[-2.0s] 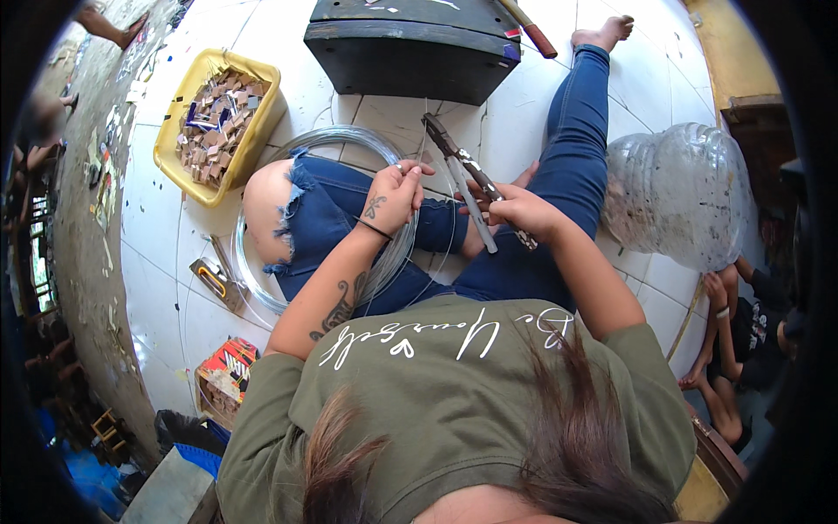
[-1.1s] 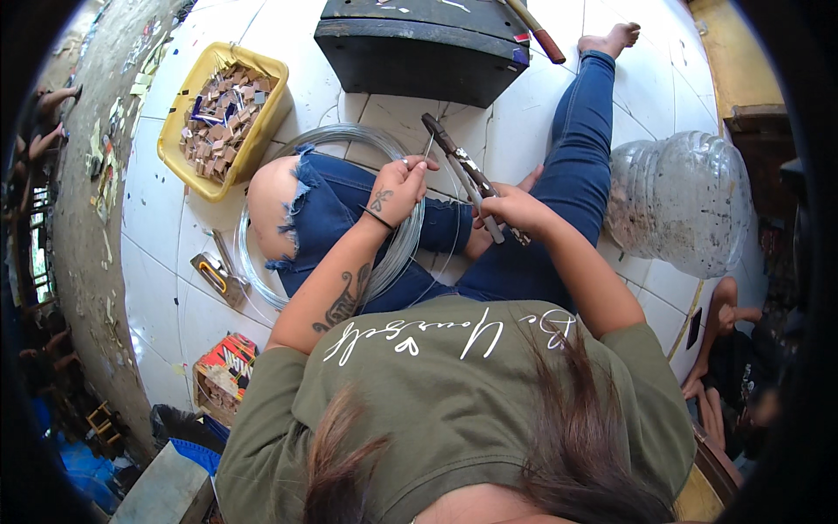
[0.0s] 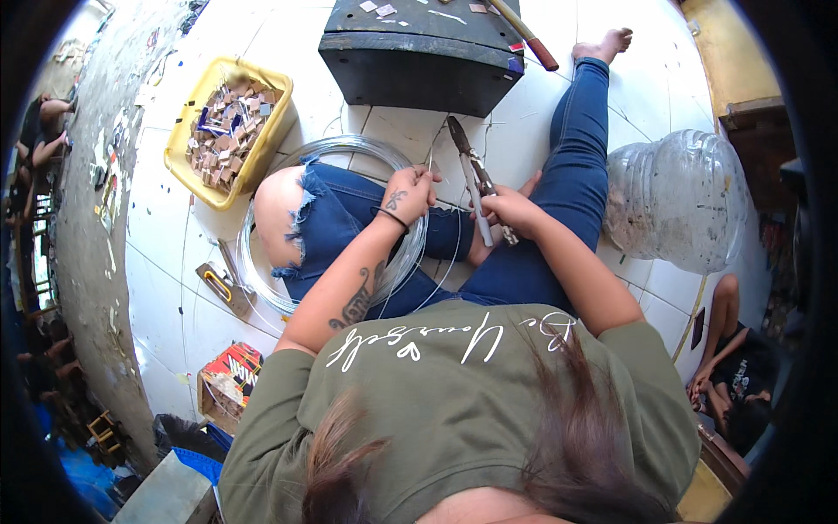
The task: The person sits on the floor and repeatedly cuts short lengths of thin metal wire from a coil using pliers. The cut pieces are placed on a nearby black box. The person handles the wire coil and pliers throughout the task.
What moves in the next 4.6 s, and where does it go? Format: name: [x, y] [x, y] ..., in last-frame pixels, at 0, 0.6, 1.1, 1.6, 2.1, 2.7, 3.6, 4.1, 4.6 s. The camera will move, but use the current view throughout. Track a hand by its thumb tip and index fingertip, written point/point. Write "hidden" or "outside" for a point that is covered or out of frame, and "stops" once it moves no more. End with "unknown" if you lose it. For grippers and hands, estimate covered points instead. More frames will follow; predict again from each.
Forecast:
long metal pliers: [473, 165] [463, 175] [473, 166] [464, 173] [473, 168] [468, 171] [462, 180] [475, 171] [464, 179]
left hand: [430, 173]/[439, 181] [428, 165]/[440, 175] [431, 185]/[439, 192] [429, 190]/[437, 197] [424, 171]/[435, 177] [429, 172]/[441, 178] [430, 184]/[438, 189] [426, 166]/[441, 169] [428, 172]/[440, 176]
right hand: [478, 202]/[474, 206] [489, 221]/[469, 204] [482, 197]/[481, 202] [475, 204]/[480, 210] [488, 209]/[471, 199] [496, 217]/[475, 204] [471, 208]/[474, 214] [499, 216]/[475, 201] [486, 222]/[476, 223]

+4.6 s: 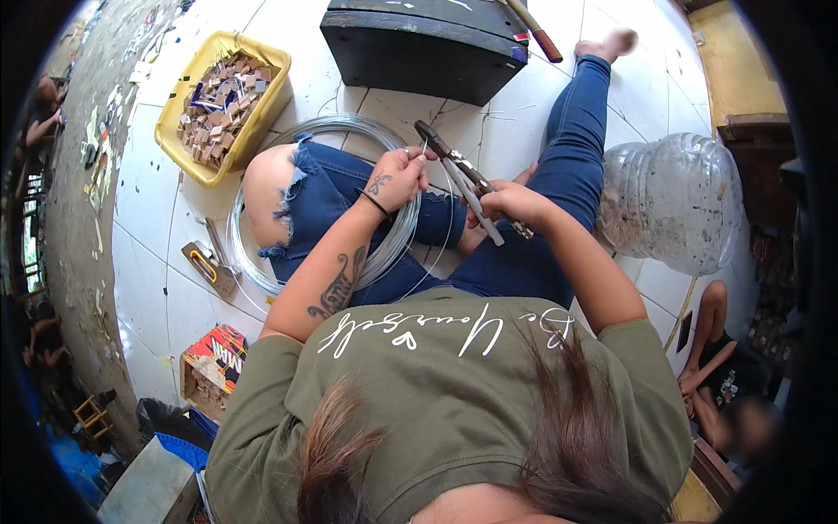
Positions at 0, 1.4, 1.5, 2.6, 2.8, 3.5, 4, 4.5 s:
right hand: [480, 209]/[469, 210] [492, 205]/[469, 177] [492, 206]/[468, 177] [463, 195]/[465, 197] [477, 195]/[463, 192] [473, 207]/[460, 203] [461, 198]/[463, 201] [465, 192]/[468, 193]

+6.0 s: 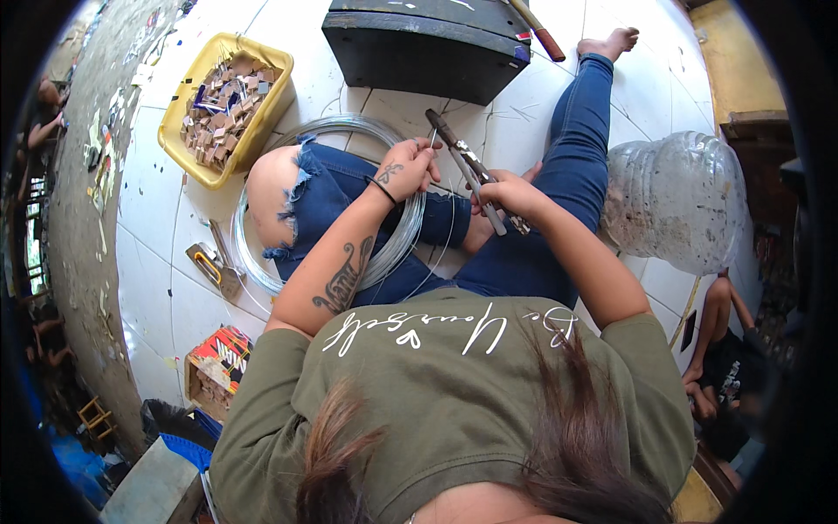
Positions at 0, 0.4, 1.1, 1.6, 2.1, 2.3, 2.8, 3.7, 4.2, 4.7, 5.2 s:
left hand: [431, 148]/[442, 155] [431, 158]/[438, 163] [433, 164]/[434, 172] [410, 143]/[419, 146] [417, 143]/[427, 147] [421, 144]/[431, 148] [423, 144]/[433, 148] [429, 168]/[434, 177] [422, 150]/[432, 160] [426, 150]/[437, 156] [427, 166]/[434, 173]
right hand: [478, 193]/[473, 193] [481, 175]/[475, 180] [466, 187]/[469, 193] [483, 180]/[485, 163] [501, 223]/[471, 197] [498, 221]/[474, 203] [495, 216]/[475, 201] [475, 199]/[474, 197] [491, 204]/[468, 180] [482, 214]/[469, 209] [469, 203]/[471, 204]

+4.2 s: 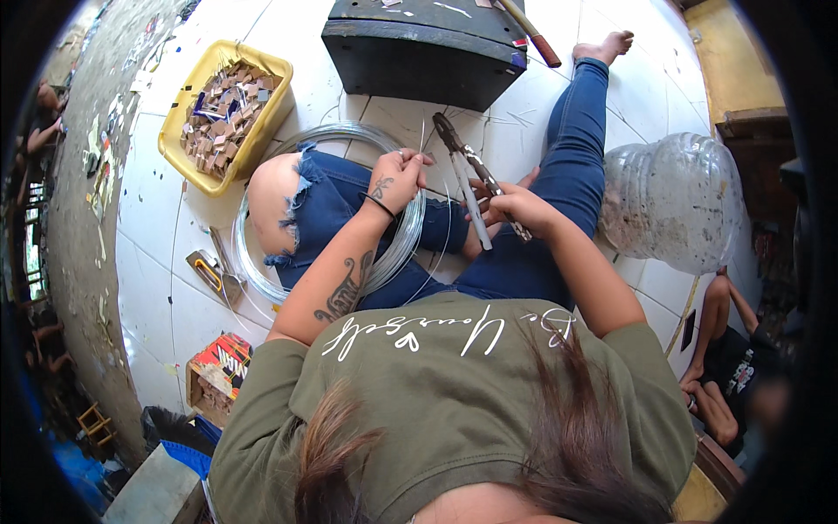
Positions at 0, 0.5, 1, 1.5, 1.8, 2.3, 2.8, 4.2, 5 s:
left hand: [421, 157]/[431, 166] [426, 157]/[436, 163] [426, 173]/[433, 180] [422, 160]/[433, 164] [424, 153]/[436, 159] [433, 161]/[438, 171] [427, 178]/[429, 184] [425, 169]/[431, 174] [422, 145]/[428, 148]
right hand: [490, 209]/[467, 186] [481, 219]/[468, 215] [468, 208]/[470, 209] [483, 209]/[465, 193] [494, 221]/[469, 191] [488, 196]/[480, 199] [467, 201]/[468, 202] [470, 205]/[467, 202] [496, 215]/[473, 196]

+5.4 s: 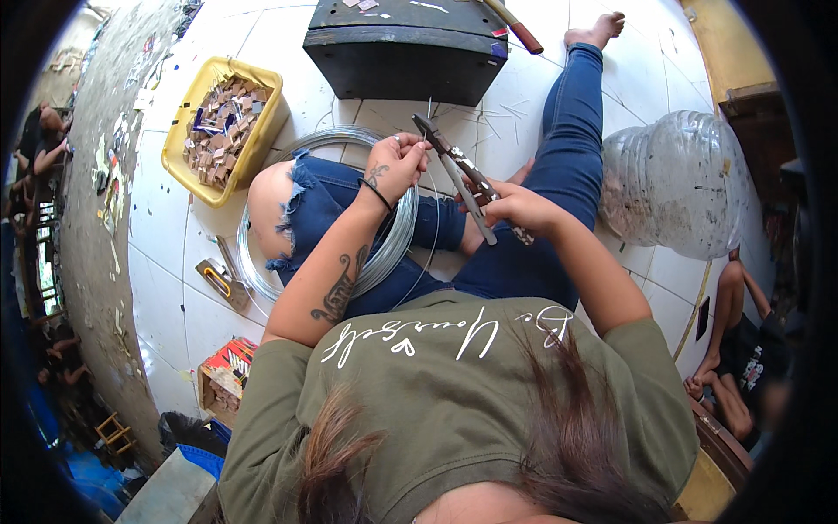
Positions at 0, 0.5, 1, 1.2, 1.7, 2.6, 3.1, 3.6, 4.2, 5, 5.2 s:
left hand: [423, 144]/[430, 148] [420, 169]/[423, 174] [418, 165]/[422, 169] [411, 147]/[417, 150] [420, 146]/[426, 149] [413, 168]/[416, 175] [418, 166]/[419, 173] [412, 149]/[418, 156] [409, 164]/[412, 170] [404, 147]/[410, 153] [402, 140]/[409, 146]
right hand: [489, 219]/[460, 191] [467, 199]/[463, 198] [466, 199]/[460, 196] [479, 206]/[461, 190] [479, 213]/[459, 200] [484, 198]/[466, 189] [463, 198]/[464, 197] [475, 197]/[460, 187] [471, 205]/[461, 201] [473, 203]/[456, 193] [477, 213]/[453, 180]

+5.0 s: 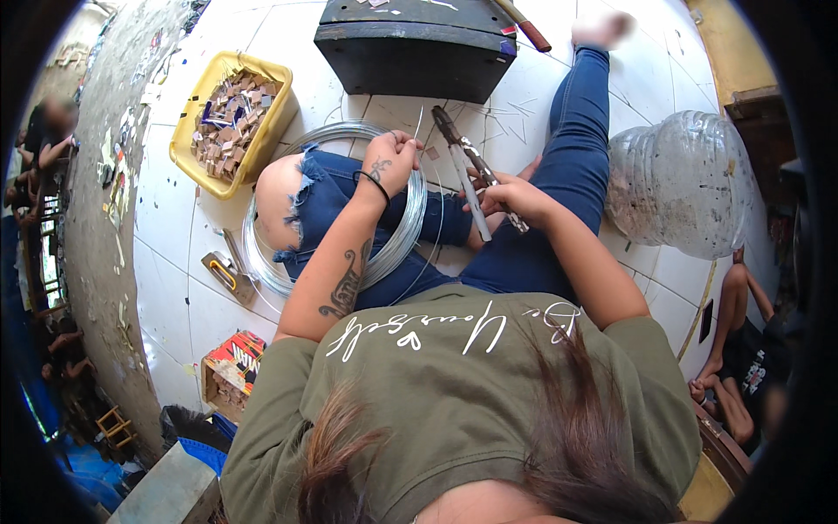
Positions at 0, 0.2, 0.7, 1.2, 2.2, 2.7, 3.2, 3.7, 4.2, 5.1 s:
long metal pliers: [466, 155] [458, 156] [457, 160] [458, 162] [447, 162] [447, 162] [442, 172] [431, 172] [430, 179] [464, 143]
coil of silver wire: [407, 236] [407, 236] [407, 235] [407, 237] [406, 239] [408, 239] [408, 239] [410, 239] [408, 240] [404, 253]
left hand: [413, 142]/[419, 148] [411, 135]/[418, 141] [414, 149]/[417, 155] [415, 161]/[413, 165] [414, 142]/[417, 149] [411, 147]/[415, 150] [393, 139]/[398, 136] [399, 139]/[389, 132] [407, 144]/[396, 136] [425, 201]/[416, 183]
right hand: [481, 199]/[464, 189] [485, 209]/[461, 175] [470, 204]/[461, 194] [461, 197]/[463, 195] [461, 211]/[450, 206] [455, 207]/[451, 197] [460, 220]/[450, 206] [445, 222]/[437, 205] [432, 225]/[435, 211] [463, 172]/[481, 153]

